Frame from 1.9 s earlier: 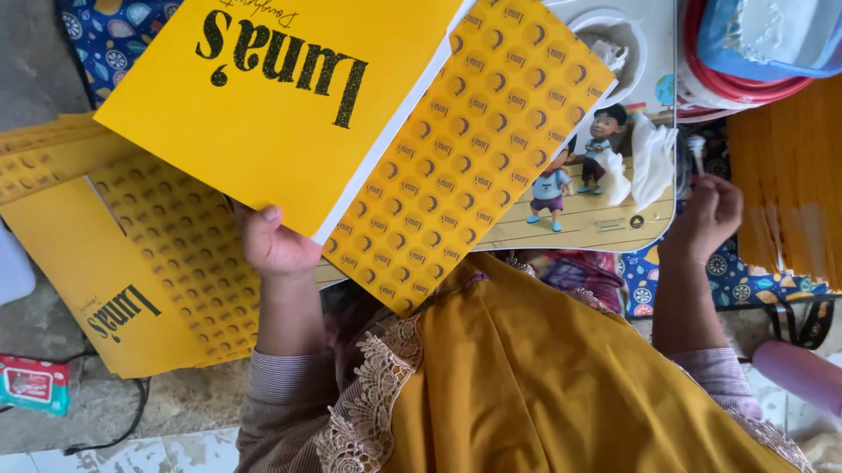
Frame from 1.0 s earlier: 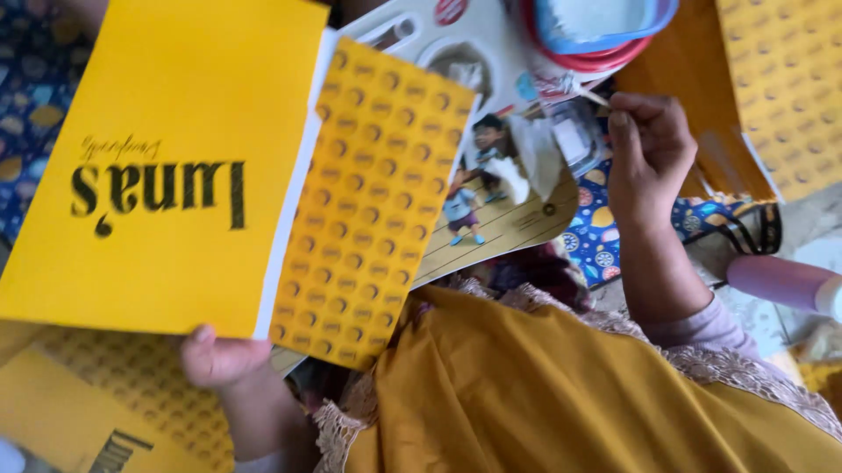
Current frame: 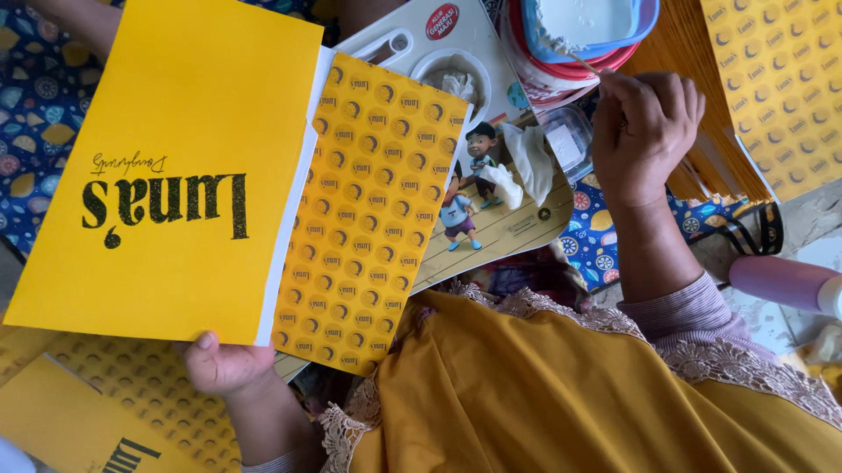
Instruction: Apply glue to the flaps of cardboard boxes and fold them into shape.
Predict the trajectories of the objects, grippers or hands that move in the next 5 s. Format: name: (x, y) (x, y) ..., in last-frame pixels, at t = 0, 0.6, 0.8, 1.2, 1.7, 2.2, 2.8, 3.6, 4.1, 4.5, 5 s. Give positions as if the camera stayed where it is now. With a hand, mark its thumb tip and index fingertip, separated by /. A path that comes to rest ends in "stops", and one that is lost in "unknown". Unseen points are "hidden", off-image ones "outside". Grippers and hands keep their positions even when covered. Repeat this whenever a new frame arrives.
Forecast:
yellow Luna's cardboard box: (237, 187) (238, 182) (238, 181) (238, 180) (238, 180) (252, 194) (278, 200) (254, 224) (255, 221) (270, 214) (258, 217)
thin glue applicator stick: (579, 60) (579, 63) (602, 49) (607, 65) (620, 57) (637, 83) (291, 342) (319, 304) (330, 230) (315, 252) (287, 323)
left hand: (208, 334)/(173, 290) (210, 333)/(183, 289) (209, 335)/(175, 293) (208, 331)/(174, 290) (208, 332)/(174, 290) (225, 330)/(204, 291) (261, 304)/(236, 287) (240, 313)/(207, 297) (235, 320)/(203, 300) (248, 321)/(199, 292) (241, 321)/(185, 297)
right hand: (614, 88)/(606, 78) (606, 90)/(599, 84) (635, 81)/(624, 73) (633, 93)/(627, 84) (653, 84)/(645, 80) (663, 116)/(656, 100) (332, 321)/(310, 329) (352, 273)/(340, 282) (371, 224)/(365, 236) (351, 232)/(342, 245) (325, 298)/(315, 307)

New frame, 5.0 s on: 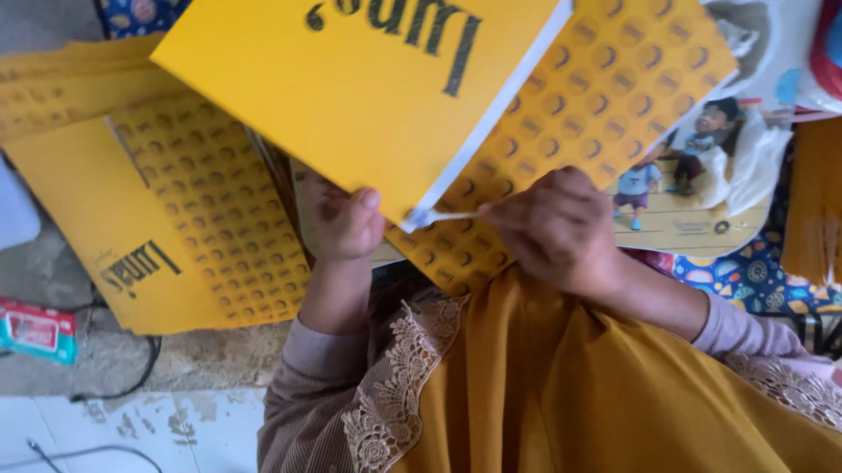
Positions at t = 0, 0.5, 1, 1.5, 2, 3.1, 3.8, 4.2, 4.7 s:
yellow Luna's cardboard box: (455, 85) (474, 89) (466, 101) (454, 108) (482, 84) (447, 90) (430, 88) (428, 89) (423, 87)
thin glue applicator stick: (445, 217) (442, 229) (449, 227) (435, 231) (464, 226) (505, 155) (541, 85) (562, 64) (639, 17)
left hand: (376, 190)/(336, 135) (393, 183)/(365, 144) (401, 188)/(372, 174) (390, 195)/(368, 183) (398, 190)/(380, 166) (355, 208)/(317, 141) (351, 216)/(315, 166) (350, 220)/(318, 167) (343, 223)/(310, 175)
right hand: (499, 210)/(487, 214) (492, 231)/(476, 230) (493, 228)/(487, 234) (473, 230)/(475, 235) (515, 232)/(503, 230) (556, 165)/(547, 159) (590, 97)/(580, 98) (604, 73)/(601, 76) (687, 37)/(677, 38)

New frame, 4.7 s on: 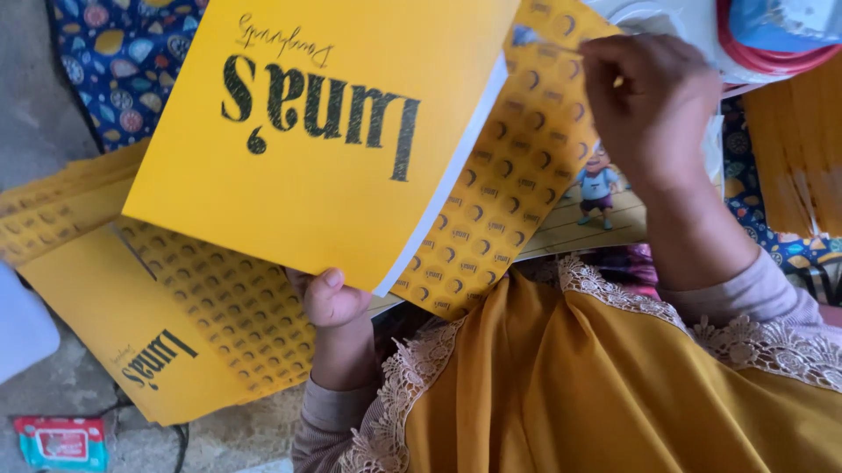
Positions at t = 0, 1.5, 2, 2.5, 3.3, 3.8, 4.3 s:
yellow Luna's cardboard box: (379, 138) (380, 112) (390, 131) (396, 145) (396, 143) (398, 140) (399, 132)
long crumpled white tissue: (693, 143) (693, 143) (573, 118) (440, 89) (435, 88) (453, 73) outside
left hand: (333, 274)/(293, 237) (256, 246)/(238, 171) (269, 220)/(252, 174) (274, 236)/(267, 230) (273, 239)/(265, 231) (273, 237)/(266, 228) (276, 226)/(269, 205)
right hand: (591, 51)/(583, 54) (719, 149)/(720, 135) (725, 115)/(719, 117) (474, 55)/(448, 84) (450, 88)/(429, 107) (502, 65)/(452, 88) outside

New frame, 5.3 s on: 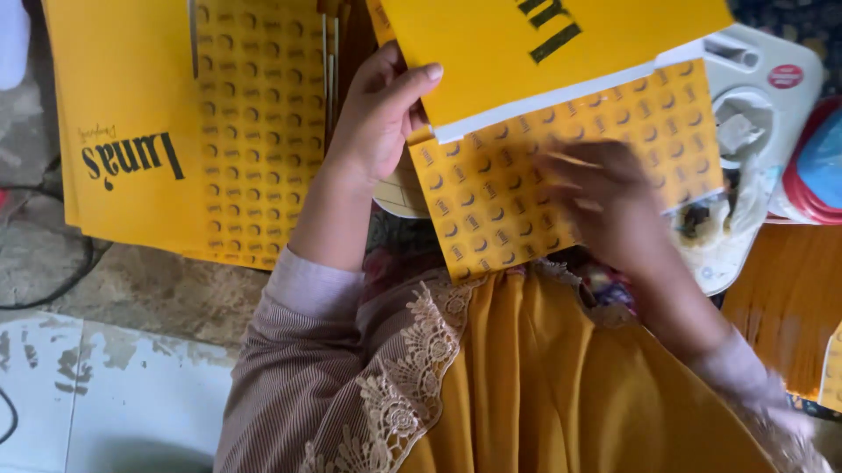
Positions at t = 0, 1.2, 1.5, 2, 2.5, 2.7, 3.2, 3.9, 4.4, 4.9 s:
yellow Luna's cardboard box: (553, 79) (538, 95) (536, 90) (549, 97) (542, 98) (543, 99) (554, 97) (563, 92) (562, 83) (552, 70)
left hand: (436, 74)/(442, 48) (435, 78)/(417, 69) (454, 98)/(454, 77) (450, 103)/(451, 82) (438, 118)/(443, 95) (436, 118)/(441, 88) (431, 117)/(371, 41) (439, 159)/(428, 77) (446, 144)/(420, 40) (445, 144)/(417, 47)
right hand: (550, 192)/(542, 166) (697, 177)/(691, 158) (499, 158)/(499, 147) (504, 183)/(508, 172) (513, 167)/(514, 155) (520, 161)/(520, 151) (520, 151)/(521, 143) (508, 138)/(508, 122) (517, 124)/(520, 102) (515, 130)/(517, 103)

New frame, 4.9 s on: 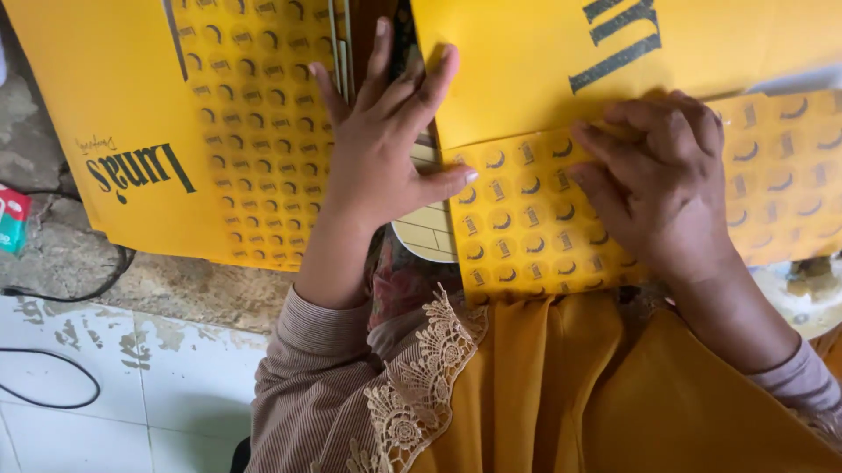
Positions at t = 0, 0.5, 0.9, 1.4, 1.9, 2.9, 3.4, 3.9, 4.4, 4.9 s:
yellow Luna's cardboard box: (638, 92) (630, 99) (627, 105) (633, 108) (629, 108) (639, 110) (642, 117) (627, 120) stops
left hand: (482, 173)/(448, 60) (475, 183)/(443, 57) (469, 187)/(439, 55) (469, 186)/(439, 58) (467, 187)/(437, 59) (468, 161)/(443, 62) (467, 159)/(442, 62) stops
right hand: (574, 164)/(581, 130) (567, 166)/(570, 137) (563, 168)/(568, 139) (568, 161)/(570, 139) (564, 164)/(565, 140) (574, 169)/(566, 140) (583, 179)/(573, 146) (589, 185)/(582, 151) (576, 212)/(584, 155) (578, 212)/(584, 156)

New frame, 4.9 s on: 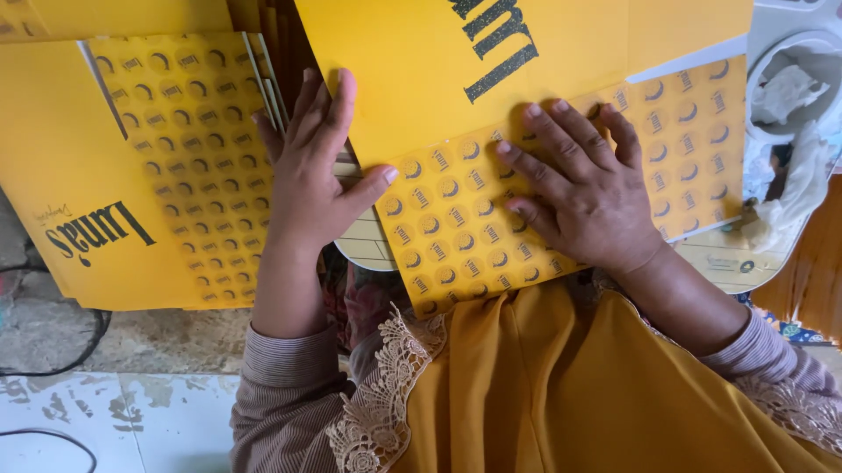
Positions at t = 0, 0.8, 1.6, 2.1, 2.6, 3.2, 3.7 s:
right hand: (506, 198)/(500, 144) (507, 201)/(520, 141) (510, 201)/(551, 125) (507, 201)/(548, 129) (508, 199)/(551, 127) (511, 200)/(555, 119) (518, 189)/(578, 105)

